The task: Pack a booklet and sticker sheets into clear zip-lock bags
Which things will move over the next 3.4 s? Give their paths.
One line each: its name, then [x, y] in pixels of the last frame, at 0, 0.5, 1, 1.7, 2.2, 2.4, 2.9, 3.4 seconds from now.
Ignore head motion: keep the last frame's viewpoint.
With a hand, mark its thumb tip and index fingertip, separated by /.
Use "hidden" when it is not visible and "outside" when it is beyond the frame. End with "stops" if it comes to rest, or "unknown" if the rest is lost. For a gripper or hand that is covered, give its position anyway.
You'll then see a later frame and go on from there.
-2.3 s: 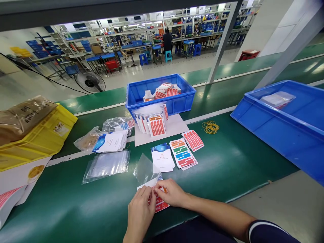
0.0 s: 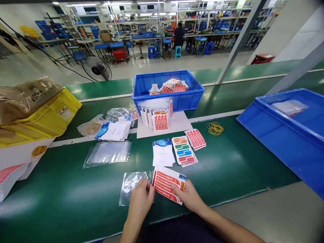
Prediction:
clear zip-lock bag: [134, 188] [136, 188] [136, 187] [132, 184] [137, 176] [140, 166] [137, 168] [135, 170]
booklet and sticker sheet set: [169, 185] [172, 191] [172, 193] [167, 190] [166, 190] [165, 185] [161, 181] [159, 181]
left hand: [150, 185]/[149, 192] [155, 183]/[156, 189] [157, 184]/[158, 189] [153, 183]/[154, 186] [154, 184]/[155, 186] [151, 183]/[152, 185] [149, 185]/[148, 189] [144, 187]/[143, 193]
right hand: [170, 188]/[167, 183] [176, 189]/[171, 185] [175, 192]/[170, 189] [170, 190]/[166, 186] [168, 190]/[164, 187] [168, 183]/[164, 183] [167, 178]/[165, 182] [165, 178]/[163, 181]

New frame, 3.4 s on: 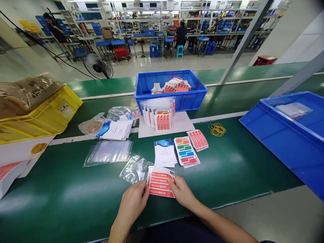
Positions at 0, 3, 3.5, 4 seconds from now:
clear zip-lock bag: [136, 170] hidden [142, 165] [149, 162]
booklet and sticker sheet set: [161, 182] hidden [154, 185] [149, 163]

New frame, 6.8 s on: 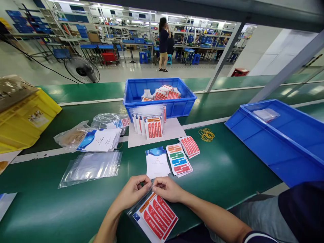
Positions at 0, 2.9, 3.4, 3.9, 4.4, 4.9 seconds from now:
clear zip-lock bag: [154, 215] [152, 182] [156, 184] [154, 187] [149, 129] [154, 124]
booklet and sticker sheet set: [156, 217] [155, 184] [158, 187] [155, 190] [149, 131] [154, 125]
right hand: [152, 190]/[155, 192] [155, 176]/[157, 181] [160, 171]/[161, 177] [156, 181]/[151, 177] [151, 135]/[152, 117] [151, 187]/[148, 164]

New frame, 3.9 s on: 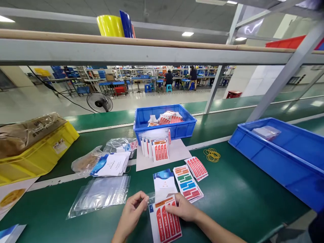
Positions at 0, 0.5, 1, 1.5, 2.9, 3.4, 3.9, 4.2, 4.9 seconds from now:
clear zip-lock bag: [165, 216] [157, 152] [161, 147] stops
booklet and sticker sheet set: [166, 220] [157, 154] [161, 149] stops
white and blue booklet: [165, 184] [165, 184] [164, 187] [156, 195] [160, 199] stops
multicolour sticker sheet: [187, 183] [187, 183] [187, 183] [187, 183] [158, 197] stops
left hand: [147, 198]/[145, 208] [139, 193]/[139, 199] [145, 194]/[145, 200] [152, 196]/[153, 187] [154, 196]/[154, 188] stops
right hand: [166, 207]/[161, 204] [158, 158]/[159, 141] [161, 218]/[158, 190] [165, 221]/[160, 202] [200, 181]/[196, 163] [198, 179]/[196, 168] [200, 174]/[196, 171] [199, 173]/[197, 173] [196, 176]/[193, 169]

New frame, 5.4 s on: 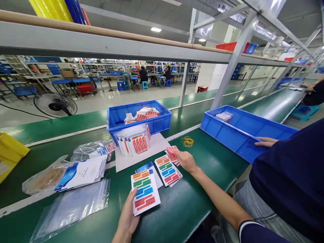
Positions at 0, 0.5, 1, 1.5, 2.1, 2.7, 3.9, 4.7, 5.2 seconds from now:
multicolour sticker sheet: [144, 191] [135, 200] [130, 226] [130, 233] [128, 230] hidden [144, 205] [160, 210] [157, 221]
red sticker sheet: [173, 154] [143, 190] [136, 220] [137, 224] [135, 223] [135, 223] [148, 206] [165, 210] [162, 221]
clear zip-lock bag: hidden hidden [72, 210] [70, 209] [121, 192] [119, 191] hidden [121, 241] outside
few clear zip-lock bags: hidden hidden hidden hidden [113, 190] [110, 199] stops
left hand: [140, 188]/[140, 183] [140, 204]/[139, 188] [113, 206]/[111, 208] [107, 204]/[104, 211] [137, 207]/[134, 217] [125, 213]/[127, 216] unknown
right hand: [176, 157]/[171, 154] [151, 194]/[147, 178] [143, 215]/[141, 214] [142, 214]/[138, 194] [136, 204]/[136, 212] [136, 208]/[138, 215] [152, 205]/[147, 202] [165, 212]/[163, 214] [163, 217]/[160, 218]

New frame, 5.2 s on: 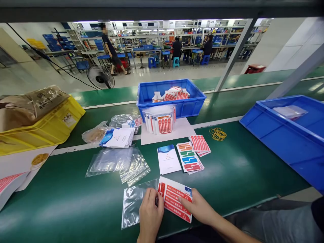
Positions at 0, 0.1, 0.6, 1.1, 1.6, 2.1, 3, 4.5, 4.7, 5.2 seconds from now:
multicolour sticker sheet: [172, 198] [171, 204] [172, 204] [172, 202] [165, 196] [154, 191] [172, 202] [168, 128] stops
red sticker sheet: [178, 202] [176, 207] [177, 206] [176, 205] [170, 201] [158, 190] [171, 195] [167, 125] stops
clear zip-lock bag: [138, 204] [136, 200] [137, 198] [137, 196] [146, 180] [158, 191] [170, 197] [167, 126] stops
white and blue booklet: [168, 159] [168, 159] [168, 159] [168, 159] [168, 159] [168, 159] [168, 159] [167, 160] [167, 160] [157, 170]
left hand: [158, 195]/[159, 201] [159, 195]/[160, 200] [161, 196]/[163, 198] [160, 196]/[162, 196] [162, 198]/[163, 199] [169, 200]/[170, 204] [161, 179]/[160, 185] [154, 169]/[156, 168] [153, 168]/[156, 167] [152, 169]/[153, 164]
right hand: [178, 197]/[175, 196] [177, 201]/[174, 198] [179, 204]/[173, 198] [177, 203]/[172, 197] [172, 201]/[167, 195] [168, 190]/[169, 185] [171, 177]/[172, 181] [167, 176]/[160, 169] [164, 182]/[161, 165] [165, 192]/[159, 176]

